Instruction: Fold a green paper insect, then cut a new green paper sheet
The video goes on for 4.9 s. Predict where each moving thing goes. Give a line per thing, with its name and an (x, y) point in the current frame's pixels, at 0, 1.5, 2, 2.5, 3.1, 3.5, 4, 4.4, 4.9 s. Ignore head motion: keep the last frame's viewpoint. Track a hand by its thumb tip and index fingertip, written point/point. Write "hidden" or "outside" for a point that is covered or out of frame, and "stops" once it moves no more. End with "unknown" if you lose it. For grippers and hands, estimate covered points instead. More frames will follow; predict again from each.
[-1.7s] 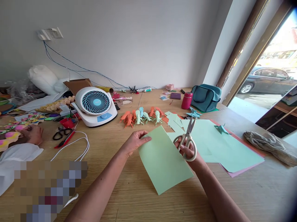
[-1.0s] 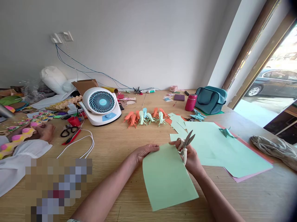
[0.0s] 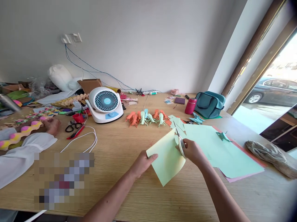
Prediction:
small light green paper sheet: (167, 158) (154, 149) stops
white-handled scissors: (179, 139) (186, 160) (187, 160) (187, 159) stops
left hand: (159, 155)/(162, 150) (146, 148)/(149, 144) stops
right hand: (177, 146)/(181, 149) (190, 167)/(191, 165) (190, 166)/(193, 166) (191, 165)/(194, 165) stops

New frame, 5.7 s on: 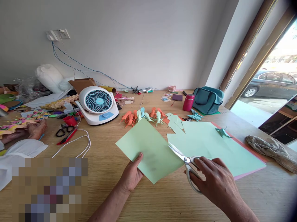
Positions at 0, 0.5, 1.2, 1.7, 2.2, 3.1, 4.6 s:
small light green paper sheet: (149, 150) (151, 152) (152, 153) (151, 153) (151, 153) (150, 152) (157, 158)
white-handled scissors: (187, 160) (184, 157) (184, 157) (185, 158) (185, 159) (194, 154) (184, 141)
left hand: (142, 152)/(144, 146) (143, 153)/(145, 148) (144, 154)/(146, 149) (143, 153)/(146, 148) (143, 153)/(146, 150) (143, 152)/(145, 148) (149, 157)/(151, 150)
right hand: (191, 167)/(193, 166) (188, 164)/(190, 162) (188, 164)/(190, 162) (189, 164)/(191, 163) (190, 165)/(192, 165) (194, 163)/(200, 165) (175, 149)/(178, 146)

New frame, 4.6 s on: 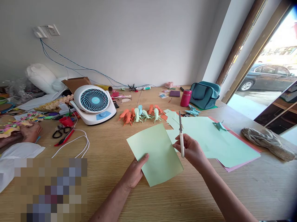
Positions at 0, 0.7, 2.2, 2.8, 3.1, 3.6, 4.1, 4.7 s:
small light green paper sheet: (155, 154) (151, 151) (150, 147) (150, 158) (142, 147) (140, 150) (140, 145) (140, 147)
white-handled scissors: (181, 136) (185, 141) (182, 144) (178, 147) (185, 151) (183, 163) (182, 161) (182, 161)
left hand: (147, 154)/(150, 147) (144, 150)/(146, 145) (147, 153)/(149, 146) (142, 148)/(144, 144) (137, 145)/(138, 143) (134, 144)/(134, 142) (134, 144)/(136, 142) (134, 144)/(137, 142)
right hand: (173, 144)/(176, 142) (178, 150)/(180, 150) (174, 151)/(176, 151) (171, 156)/(173, 155) (182, 163)/(189, 165) (187, 171)/(189, 170) (185, 168)/(190, 169) (185, 167)/(189, 169)

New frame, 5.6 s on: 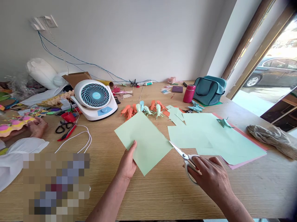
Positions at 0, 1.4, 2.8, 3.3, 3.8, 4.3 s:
small light green paper sheet: (143, 142) (143, 142) (167, 177) (179, 174) (168, 174) (180, 169)
white-handled scissors: (186, 157) (180, 154) (186, 141) (192, 141) (181, 141) (179, 141)
left hand: (136, 140)/(137, 137) (136, 141)/(137, 137) (152, 166)/(159, 155) (139, 141)/(143, 131) (164, 144)/(160, 141) (168, 141)/(166, 143)
right hand: (189, 163)/(194, 165) (185, 161)/(188, 164) (175, 148)/(176, 148) (182, 153)/(185, 150) (176, 155)/(177, 150) (179, 146)/(179, 152)

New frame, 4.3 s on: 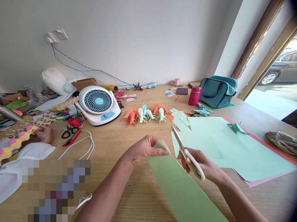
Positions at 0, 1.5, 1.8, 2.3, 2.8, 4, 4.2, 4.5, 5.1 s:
small light green paper sheet: (183, 190) (173, 184) (172, 182) (172, 182) (173, 183) (170, 183) (170, 183) (170, 184) (166, 176)
white-handled scissors: (183, 152) (178, 164) (178, 164) (178, 159) (178, 163) (178, 164) (179, 159) (187, 151) (184, 149)
left hand: (169, 154)/(167, 155) (163, 149)/(161, 151) (163, 149)/(160, 151) (164, 148)/(156, 151) (164, 146)/(162, 152) (165, 148)/(161, 154) (164, 147)/(159, 154) (164, 144)/(156, 152) (155, 131)/(156, 131)
right hand: (183, 159)/(183, 165) (177, 173)/(188, 182) (177, 173)/(189, 180) (176, 167)/(189, 175) (175, 171)/(187, 178) (175, 172)/(188, 180) (175, 163)/(186, 173) (181, 166)/(179, 163) (177, 161)/(179, 159)

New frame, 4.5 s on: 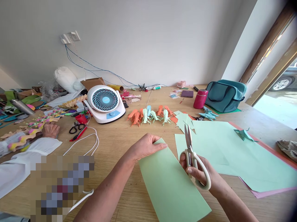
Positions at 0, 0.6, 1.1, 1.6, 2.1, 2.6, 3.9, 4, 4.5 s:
small light green paper sheet: (173, 185) (168, 178) (165, 164) (166, 162) (172, 144) (172, 142) (162, 140) stops
white-handled scissors: (191, 154) (188, 152) (196, 145) (193, 146) (206, 142) (209, 143) (188, 152) stops
left hand: (168, 145)/(160, 152) (159, 132)/(160, 132) (160, 136)/(156, 138) (159, 135)/(155, 137) (157, 132)/(158, 125) (166, 133)/(166, 125) (155, 126)/(154, 121) (155, 126)/(154, 121) (156, 127)/(156, 124)
right hand: (184, 169)/(182, 166) (180, 163)/(182, 161) (187, 155)/(187, 153) (184, 156)/(186, 154) (193, 147)/(195, 146) (196, 148)/(195, 147) (185, 162)/(186, 168) (184, 162)/(186, 168) (183, 160)/(185, 167)

